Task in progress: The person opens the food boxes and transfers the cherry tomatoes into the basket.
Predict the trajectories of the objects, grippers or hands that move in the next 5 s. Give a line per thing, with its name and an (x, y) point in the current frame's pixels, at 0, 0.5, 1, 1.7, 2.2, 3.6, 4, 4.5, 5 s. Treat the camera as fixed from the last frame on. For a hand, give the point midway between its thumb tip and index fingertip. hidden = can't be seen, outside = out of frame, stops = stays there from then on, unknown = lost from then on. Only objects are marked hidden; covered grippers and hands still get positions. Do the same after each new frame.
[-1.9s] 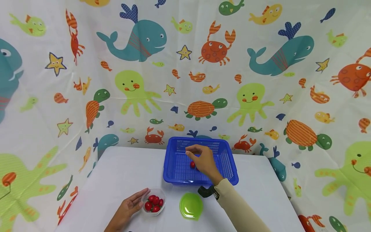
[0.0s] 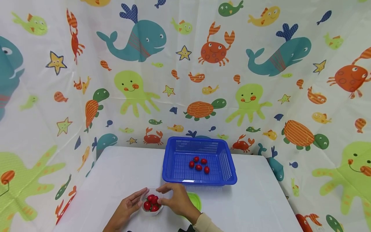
red cherry tomato: (155, 200) (155, 200) hidden hidden hidden (156, 199) (155, 199) (155, 195) (159, 184)
right hand: (152, 198) (152, 202) (149, 208) (146, 209) (144, 209) (150, 201) (148, 200) (149, 195) (154, 185)

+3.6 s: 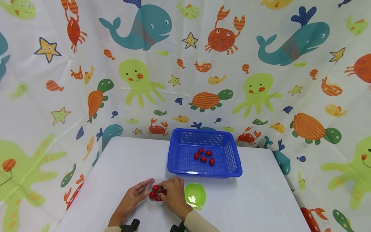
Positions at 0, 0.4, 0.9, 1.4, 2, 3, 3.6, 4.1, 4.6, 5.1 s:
red cherry tomato: (161, 189) (160, 189) (160, 186) (164, 176) (175, 163) (187, 150) (192, 146) (194, 146) stops
right hand: (155, 192) (153, 191) (154, 186) (159, 176) (170, 163) (185, 151) (190, 148) (191, 147) stops

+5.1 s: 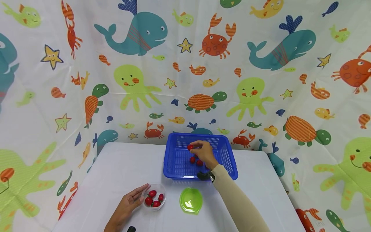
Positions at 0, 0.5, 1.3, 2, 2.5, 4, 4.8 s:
right hand: (187, 149) (189, 152) (192, 156) (191, 155) (190, 147) (157, 187) (153, 193)

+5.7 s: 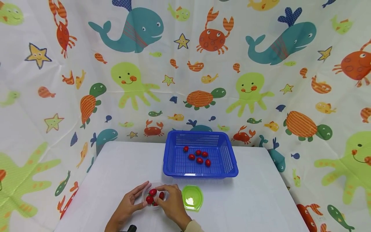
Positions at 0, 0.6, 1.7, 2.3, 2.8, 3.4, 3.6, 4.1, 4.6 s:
red cherry tomato: (152, 192) (152, 192) (152, 192) (146, 192) (148, 191) (153, 188) (155, 186) (162, 176) (174, 162)
right hand: (151, 194) (150, 195) (147, 192) (141, 194) (144, 193) (150, 190) (151, 188) (159, 176) (171, 163)

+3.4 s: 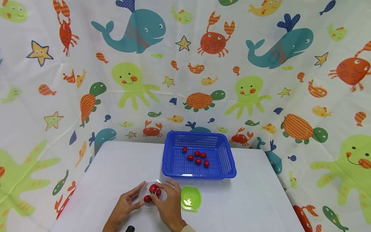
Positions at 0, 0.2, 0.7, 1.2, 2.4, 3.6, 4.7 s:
red cherry tomato: (153, 188) (155, 186) (162, 176) (174, 162) (192, 146) (195, 144) (193, 149)
right hand: (149, 190) (151, 188) (158, 176) (171, 163) (189, 147) (192, 145) (190, 152)

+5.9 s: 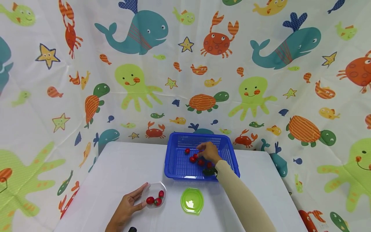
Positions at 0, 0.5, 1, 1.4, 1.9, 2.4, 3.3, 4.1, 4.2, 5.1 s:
right hand: (195, 153) (193, 147) (183, 167) (175, 179) (162, 189) (156, 195) (149, 198) (146, 201) stops

